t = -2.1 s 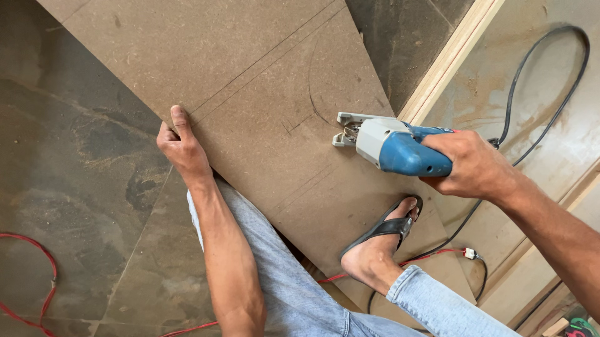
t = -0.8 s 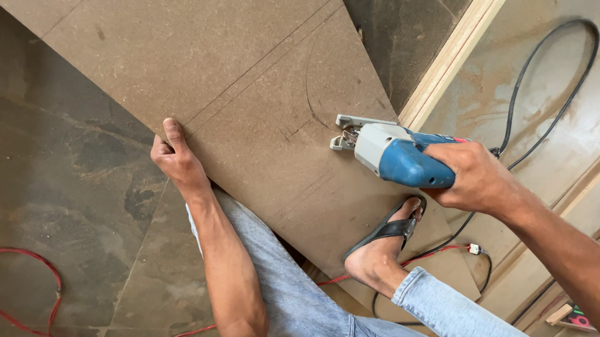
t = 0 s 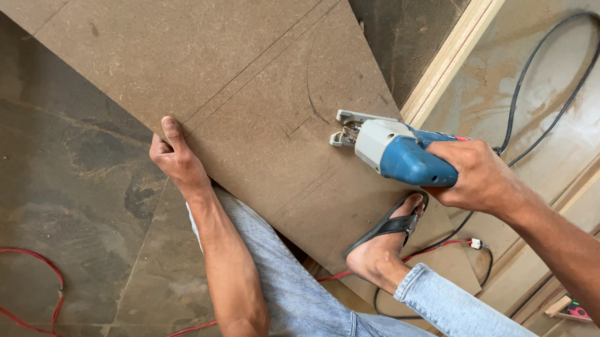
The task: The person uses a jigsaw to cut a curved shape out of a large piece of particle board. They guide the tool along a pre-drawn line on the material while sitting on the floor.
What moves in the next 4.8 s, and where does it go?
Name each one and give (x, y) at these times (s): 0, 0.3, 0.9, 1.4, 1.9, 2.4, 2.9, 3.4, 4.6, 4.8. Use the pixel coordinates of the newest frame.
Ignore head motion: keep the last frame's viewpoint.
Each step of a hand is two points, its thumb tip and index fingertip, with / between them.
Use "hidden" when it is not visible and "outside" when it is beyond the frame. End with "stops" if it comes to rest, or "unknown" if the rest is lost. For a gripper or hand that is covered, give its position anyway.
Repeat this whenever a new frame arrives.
blue and grey jigsaw: (401, 153) (402, 152) (399, 153) (399, 151) (398, 153) (396, 152) (396, 155) (388, 161) stops
large brown particle board: (236, 84) (237, 83) (238, 80) (238, 78) (237, 81) (233, 81) (228, 72) (218, 49) stops
right hand: (423, 183)/(427, 166) (422, 183)/(429, 167) (422, 184)/(427, 167) (424, 184)/(426, 164) (424, 188)/(426, 171) (422, 186)/(424, 166) (423, 194)/(420, 172) (411, 194)/(411, 178) stops

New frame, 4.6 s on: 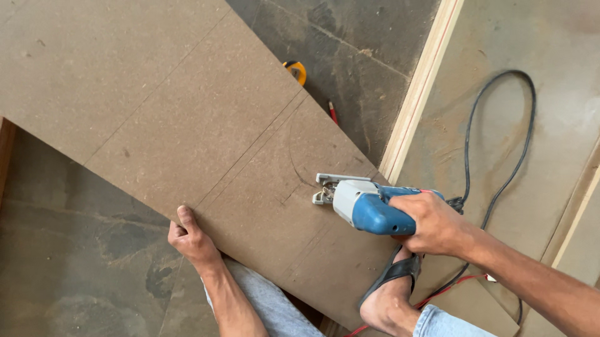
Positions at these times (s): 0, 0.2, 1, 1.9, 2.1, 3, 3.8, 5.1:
blue and grey jigsaw: (371, 207) (371, 209) (365, 202) (369, 210) (373, 211) (370, 214) (379, 214) (359, 200)
large brown particle board: (216, 139) (215, 140) (202, 136) (208, 146) (209, 149) (213, 158) (227, 163) (226, 182)
left hand: (182, 208)/(198, 218) (181, 209)/(198, 217) (181, 203)/(195, 204) (182, 212)/(198, 219) (182, 212)/(198, 220) (183, 217)/(200, 225) (200, 229)/(203, 240) (126, 180)/(145, 165)
right hand: (399, 232)/(396, 219) (401, 236)/(397, 222) (391, 228)/(387, 211) (397, 240)/(394, 220) (402, 242)/(397, 220) (401, 244)/(392, 223) (415, 239)/(405, 223) (393, 219)/(390, 208)

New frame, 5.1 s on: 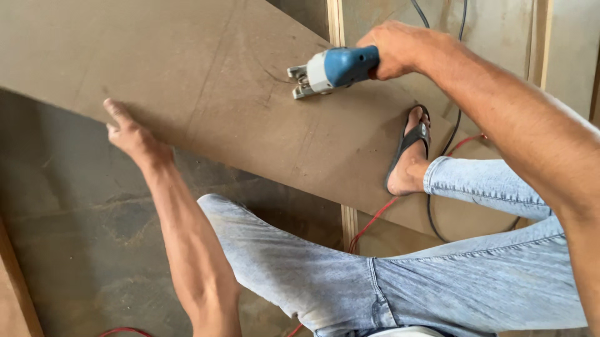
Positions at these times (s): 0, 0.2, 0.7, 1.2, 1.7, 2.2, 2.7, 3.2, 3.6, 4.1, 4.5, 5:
blue and grey jigsaw: (337, 68) (342, 66) (339, 67) (342, 73) (354, 31) (364, 26) (363, 31) (363, 30) (360, 31) stops
large brown particle board: (192, 70) (188, 65) (192, 76) (212, 85) (238, 44) stops
left hand: (106, 101)/(121, 91) (104, 90)/(123, 83) (105, 97)/(124, 88) (115, 101)/(120, 99) (311, 76)/(303, 62) (318, 70)/(312, 68) (316, 75)/(313, 68) (314, 76)/(312, 66) (313, 81)/(311, 68) stops
right hand: (375, 74)/(370, 65) (381, 71)/(373, 62) (377, 70)/(371, 60) (375, 83)/(371, 71) (385, 42)/(388, 25) (398, 35)/(398, 17) (398, 42)/(397, 25) (397, 42)/(398, 25) (396, 41)/(390, 24) (393, 41)/(388, 26) (391, 45)/(386, 32) (390, 49)/(388, 34)

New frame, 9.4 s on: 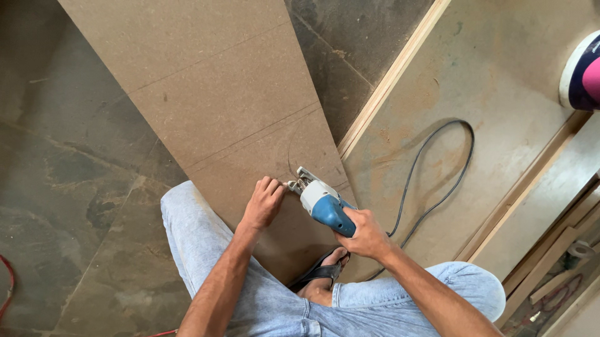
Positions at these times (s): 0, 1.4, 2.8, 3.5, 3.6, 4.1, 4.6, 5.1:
right hand: (335, 231)/(341, 222) (334, 234)/(337, 225) (330, 237)/(333, 231) stops

